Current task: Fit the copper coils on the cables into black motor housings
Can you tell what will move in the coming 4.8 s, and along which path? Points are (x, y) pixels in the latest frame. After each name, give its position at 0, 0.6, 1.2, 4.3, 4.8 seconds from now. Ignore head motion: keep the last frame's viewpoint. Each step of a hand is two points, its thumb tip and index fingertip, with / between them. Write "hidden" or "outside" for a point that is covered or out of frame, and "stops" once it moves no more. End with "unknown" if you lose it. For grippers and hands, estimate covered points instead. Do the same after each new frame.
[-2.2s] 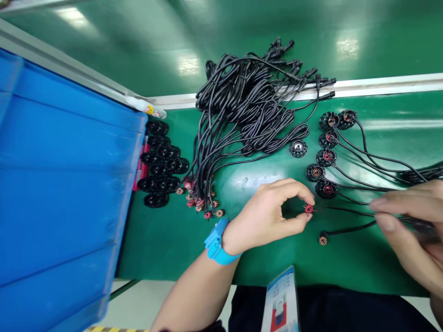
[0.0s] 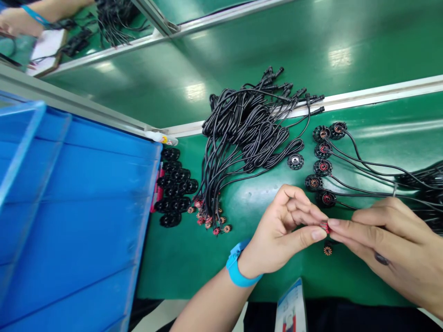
dark-handled metal pick tool: (384, 251) outside outside hidden (362, 231)
black motor housing: (296, 161) (296, 158) (304, 215) (322, 221) (323, 222)
black cable with red copper coil: (330, 227) (412, 208) (390, 226) (347, 228) (347, 228)
left hand: (327, 236)/(305, 210) (299, 187)/(298, 158) (300, 222)/(312, 205) (314, 230)/(318, 218) (314, 230)/(318, 219)
right hand: (343, 229)/(332, 224) (418, 204)/(410, 211) (387, 221)/(384, 224) unknown

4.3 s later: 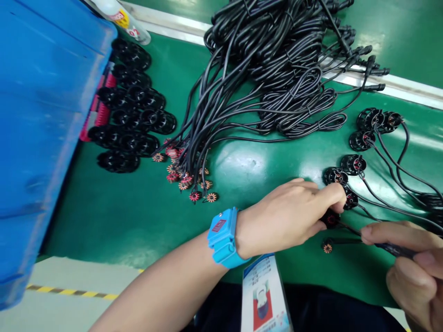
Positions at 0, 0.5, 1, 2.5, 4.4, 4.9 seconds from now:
dark-handled metal pick tool: hidden (382, 241) hidden outside hidden hidden
black motor housing: (331, 218) (331, 218) (324, 200) (326, 193) stops
black cable with red copper coil: (346, 229) (346, 229) (345, 208) (349, 207) stops
black cable with orange copper coil: (336, 243) (336, 243) (336, 243) (349, 235) hidden hidden
left hand: (320, 224)/(337, 216) (319, 225)/(337, 216) (318, 211)/(334, 204) (386, 270)/(371, 252) (140, 188)/(145, 174) (123, 208)/(103, 179)

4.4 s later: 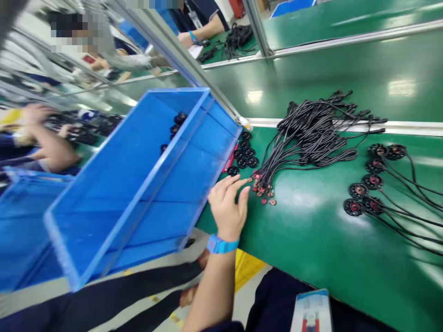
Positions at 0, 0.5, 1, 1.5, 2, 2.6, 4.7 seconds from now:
dark-handled metal pick tool: hidden hidden (436, 272) (399, 253) (416, 253) (416, 263) hidden
black motor housing: hidden hidden (321, 236) (348, 239) (349, 234) (354, 239) (359, 229)
black cable with orange copper coil: hidden hidden hidden (359, 240) (376, 239) (368, 248) (373, 249)
left hand: (245, 189)/(245, 185) (231, 204)/(226, 189) (330, 255)/(335, 224) (361, 263)/(372, 224) (368, 261)/(363, 231) (357, 259)/(364, 235) (362, 238)/(362, 229)

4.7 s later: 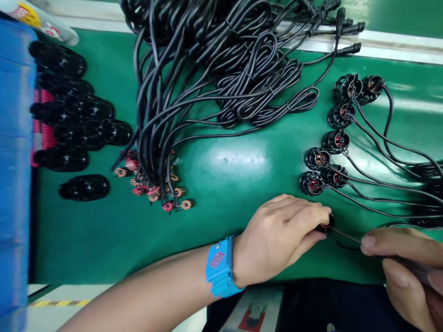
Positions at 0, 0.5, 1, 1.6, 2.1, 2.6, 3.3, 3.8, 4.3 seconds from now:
black motor housing: (324, 222) (325, 223) (324, 224) (319, 206) (301, 195) (369, 173) outside hidden hidden
black cable with orange copper coil: (339, 243) (339, 238) (340, 239) (348, 221) (330, 208) (393, 187) outside hidden hidden
bunch of cables with fitted housings: (401, 180) (401, 180) (401, 180) (401, 180) (408, 197) outside outside hidden hidden
large bundle of black cables with coils: (218, 65) (218, 65) (218, 65) (218, 65) (218, 65) (218, 65) (218, 65) (218, 65) (231, 80)
left hand: (328, 234)/(329, 226) (327, 234)/(327, 228) (328, 234)/(326, 228) (310, 220)/(318, 192) (304, 206)/(321, 150) (383, 198)/(410, 131) outside unknown

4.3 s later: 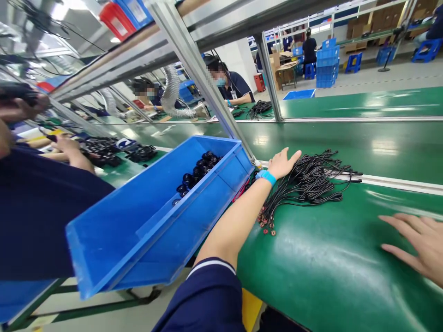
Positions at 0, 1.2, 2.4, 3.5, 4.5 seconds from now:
large bundle of black cables with coils: (305, 183) (402, 221) (416, 209) stops
small bunch of black cables with coils: hidden hidden (406, 255) (414, 278) outside
left hand: (301, 152)/(291, 148) (413, 203)/(408, 192) (340, 245)/(338, 242) (338, 264)/(331, 260) (340, 240)/(334, 232)
right hand: (384, 243)/(380, 219) (400, 250)/(382, 223) outside/(440, 254) outside outside

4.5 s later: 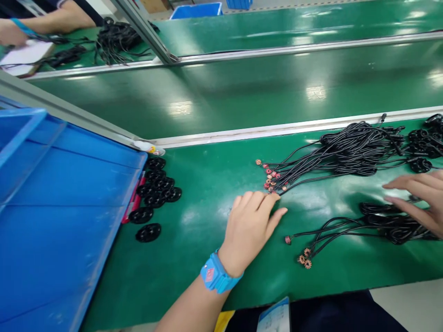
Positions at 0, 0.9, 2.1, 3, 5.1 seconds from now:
dark-handled metal pick tool: hidden hidden (337, 223) (350, 227) hidden
black cable with copper coil: hidden (331, 215) (307, 231) (314, 218) hidden
left hand: (285, 211)/(279, 204) (290, 219)/(296, 212) (306, 244)/(297, 232) (313, 227)/(307, 225) (176, 221)/(142, 206)

